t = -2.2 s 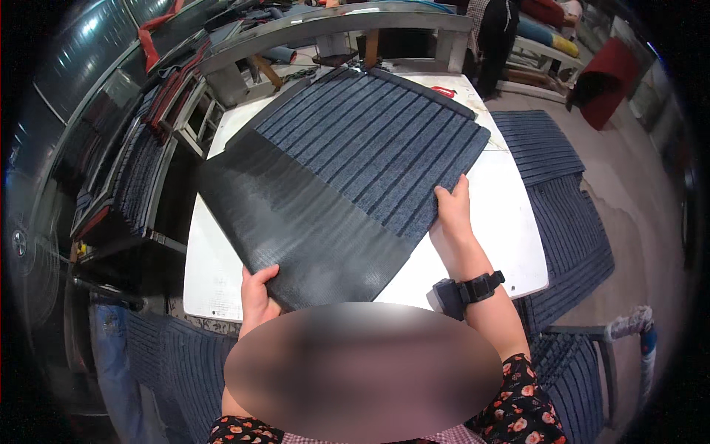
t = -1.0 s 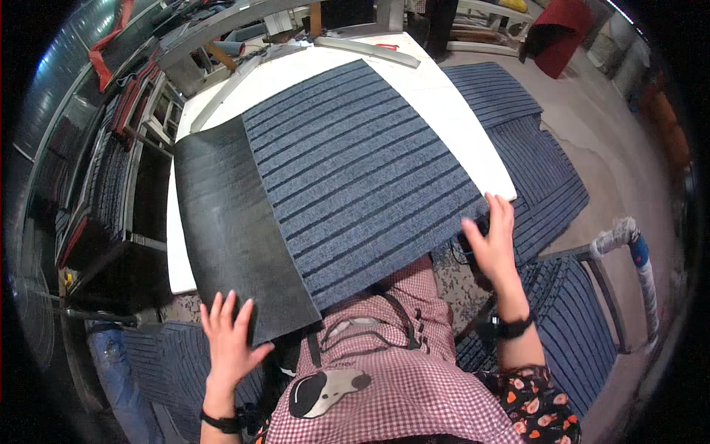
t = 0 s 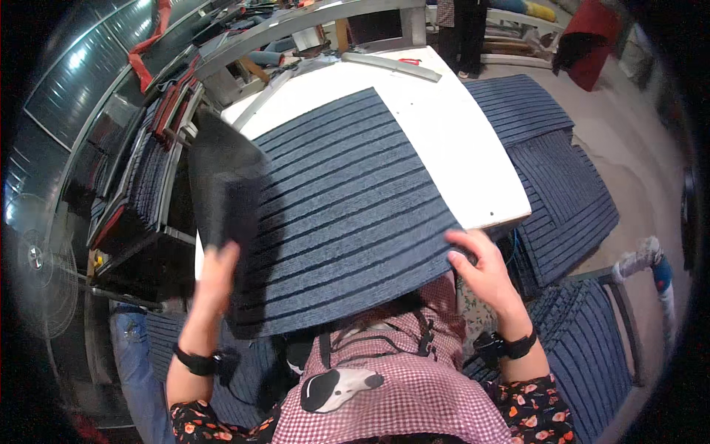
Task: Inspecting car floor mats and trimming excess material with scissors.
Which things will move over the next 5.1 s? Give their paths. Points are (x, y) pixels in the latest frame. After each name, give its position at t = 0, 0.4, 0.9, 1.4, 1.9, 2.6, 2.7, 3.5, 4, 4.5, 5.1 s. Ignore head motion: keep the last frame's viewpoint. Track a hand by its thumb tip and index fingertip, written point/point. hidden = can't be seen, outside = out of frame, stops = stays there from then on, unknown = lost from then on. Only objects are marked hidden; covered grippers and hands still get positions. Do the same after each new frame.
blue striped floor mat with black rubber backing: (316, 216) (326, 212) (328, 218) (332, 212) (344, 172) (339, 183) (339, 183) (346, 189) (334, 171) (331, 156) (326, 163)
left hand: (232, 246)/(234, 250) (248, 309)/(238, 280) (239, 318)/(214, 300) (231, 308)/(201, 285) (266, 175)/(262, 144) (358, 277)/(370, 263) (351, 303)/(358, 293) (228, 287)/(231, 284) (363, 250)/(352, 210) (390, 191)/(398, 188) (344, 275)/(343, 262)
right hand: (456, 251)/(452, 234) (394, 106)/(402, 94) (376, 84)/(380, 92) (395, 74)/(393, 81) (473, 187)/(466, 194) (482, 271)/(490, 259) (463, 248)/(464, 244) (483, 230)/(487, 217) (429, 193)/(432, 167) (434, 171)/(440, 157) (398, 226)/(412, 224)

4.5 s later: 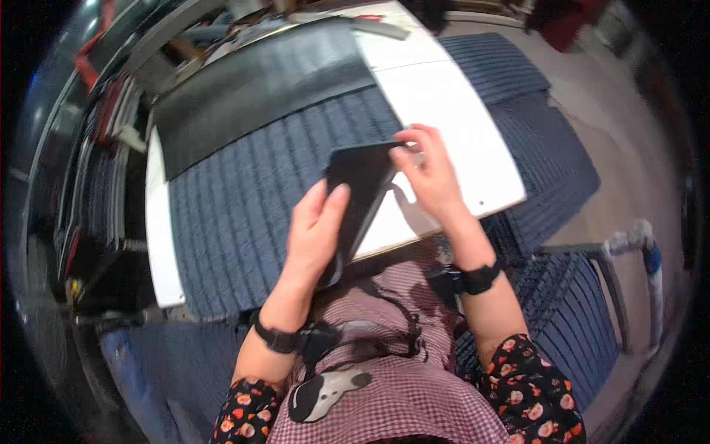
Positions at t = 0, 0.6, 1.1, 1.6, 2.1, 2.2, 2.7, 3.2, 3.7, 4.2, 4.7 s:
blue striped floor mat with black rubber backing: (272, 144) (267, 154) (258, 145) (313, 179) (272, 162) (263, 168) (268, 164) (267, 160) (272, 157) (272, 161) (274, 165)
red-handled scissors: (369, 18) (369, 18) (369, 18) (369, 18) (369, 18) (369, 18) (369, 18) (369, 18) (392, 14) (422, 210) (413, 233)
left hand: (345, 190)/(354, 182) (305, 293)/(302, 276) (255, 186)/(251, 164) (284, 150)/(284, 135) (339, 177)/(344, 166) (340, 171)/(342, 162) (346, 180)/(349, 168) (318, 191)/(326, 176) (313, 184)/(316, 172) (323, 205)/(326, 188) (320, 206)/(324, 192)
right hand: (399, 156)/(404, 137) (360, 230)/(376, 225) (345, 196)/(354, 192) (375, 185)/(378, 188) (430, 33)/(431, 23) (420, 24)/(424, 13) (418, 20)/(419, 20) (380, 27)/(389, 20) outside/(386, 3) (414, 241)/(418, 220) (399, 260)/(417, 249)

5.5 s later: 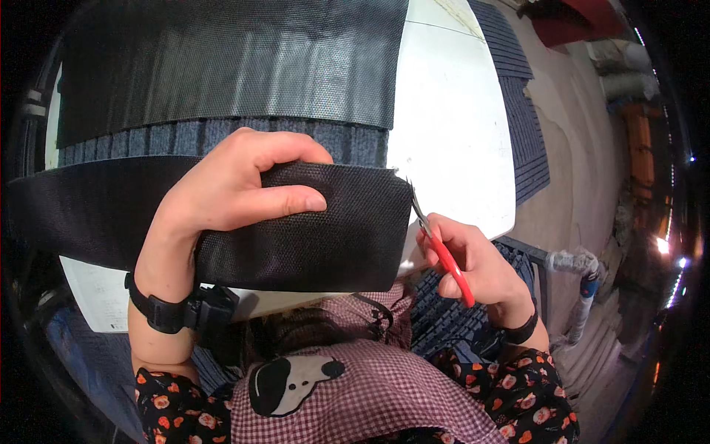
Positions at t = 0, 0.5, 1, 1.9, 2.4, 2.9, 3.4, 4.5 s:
red-handled scissors: (437, 244) (439, 248) (438, 244) (447, 236) (451, 224) (449, 221) (449, 213) (459, 172)
left hand: (318, 207)/(320, 176) (319, 208)/(321, 174) (318, 210)/(320, 176) (317, 213)/(328, 179) (316, 217)/(328, 180) (315, 219)/(327, 178) (312, 222)/(328, 181) (315, 213)/(319, 181)
right hand: (423, 292)/(438, 259) (427, 299)/(438, 259) (423, 298)/(441, 260) (440, 296)/(467, 247) (451, 294)/(472, 228) (452, 286)/(472, 224) (460, 272)/(481, 215) (454, 196)/(455, 187)

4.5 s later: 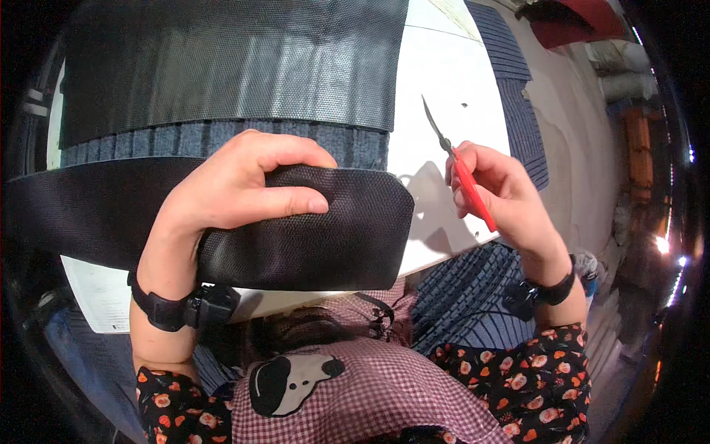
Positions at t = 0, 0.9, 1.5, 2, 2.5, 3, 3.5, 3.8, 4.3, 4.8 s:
blue striped floor mat with black rubber backing: (227, 111) (235, 104) (234, 104) (236, 106) (235, 108) (236, 110) (235, 110) (230, 105) (211, 106) (202, 111)
red-handled scissors: (461, 172) (426, 245) (423, 242) (425, 241) (428, 245) (431, 242) (465, 203) (444, 225) (468, 185) (412, 206)
left hand: (320, 211)/(325, 180) (318, 196)/(328, 171) (315, 199)/(326, 170) (318, 202)/(323, 173) (317, 205)/(321, 178) (317, 210)/(320, 181) (318, 206)/(328, 177) (318, 202)/(328, 173) (332, 202)/(341, 170) (154, 253)/(123, 210)
right hand: (457, 195)/(457, 187) (406, 283)/(435, 246) (405, 285)/(430, 243) (404, 278)/(436, 242) (411, 282)/(444, 254) (421, 279)/(451, 251) (447, 226)/(476, 208) (436, 259)/(461, 231) (447, 200)/(449, 191) (393, 213)/(400, 218)

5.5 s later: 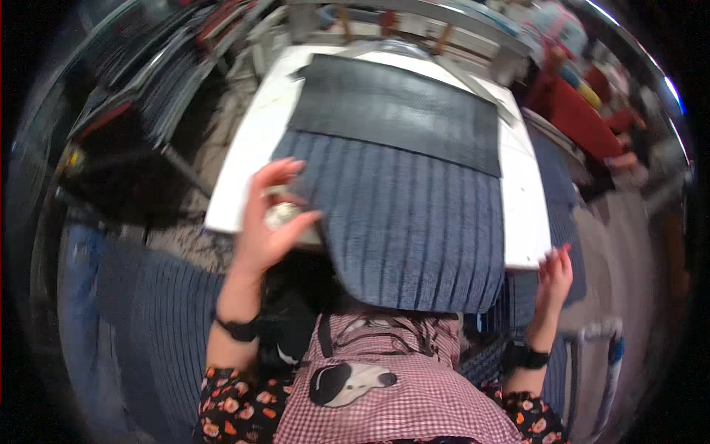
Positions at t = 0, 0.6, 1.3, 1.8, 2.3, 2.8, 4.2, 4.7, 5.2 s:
blue striped floor mat with black rubber backing: (399, 166) (385, 180) (379, 181) (388, 169) (395, 173) (381, 177) (395, 191) (420, 166) (413, 164)
red-handled scissors: (560, 250) (492, 254) (491, 255) (477, 254) (514, 253) (505, 273) (450, 230) (443, 233) (481, 258)
left hand: (313, 216)/(289, 163) (345, 198)/(348, 174) (349, 210)/(367, 197) (356, 221)/(372, 215) (228, 264)/(221, 252) (285, 117)/(265, 102) (327, 163)/(298, 126) (266, 35)/(277, 31) (255, 171)/(249, 153)
right hand: (557, 251)/(552, 251) (484, 257)/(487, 257) (483, 258)/(489, 259) (470, 257)/(481, 261) (506, 259)/(509, 259) (498, 282)/(503, 282) (443, 240)/(454, 238) (437, 240)/(451, 237) (473, 259)/(481, 255)

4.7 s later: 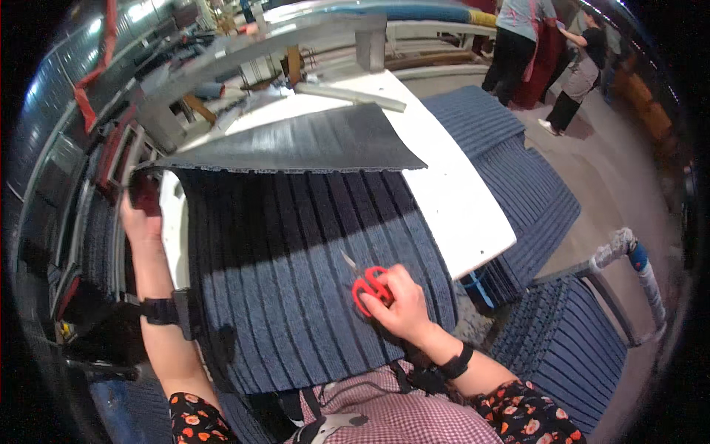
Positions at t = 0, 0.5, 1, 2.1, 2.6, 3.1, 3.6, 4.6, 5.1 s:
blue striped floor mat with black rubber backing: (305, 239) (302, 235) (298, 251) (311, 210) (311, 220) (335, 200) (322, 194) (346, 201) (307, 212)
red-handled scissors: (368, 286) (424, 290) (465, 228) (474, 229) (513, 260) (526, 239) (396, 88) (382, 93) (382, 93)
left hand: (130, 179)/(137, 167) (195, 294)/(183, 279) (222, 311)/(227, 307) (178, 241)/(187, 236) (192, 261)/(192, 251) (208, 221)/(200, 211) (206, 237)/(190, 225) (206, 226)/(189, 220) (219, 226)/(207, 213)
right hand: (365, 297)/(380, 285) (415, 295)/(423, 286) (461, 233)/(472, 229) (471, 238)/(478, 236) (510, 263)/(510, 263) (525, 248)/(532, 239) (396, 96)/(402, 87) (526, 262)/(511, 270) (565, 218)/(557, 187)

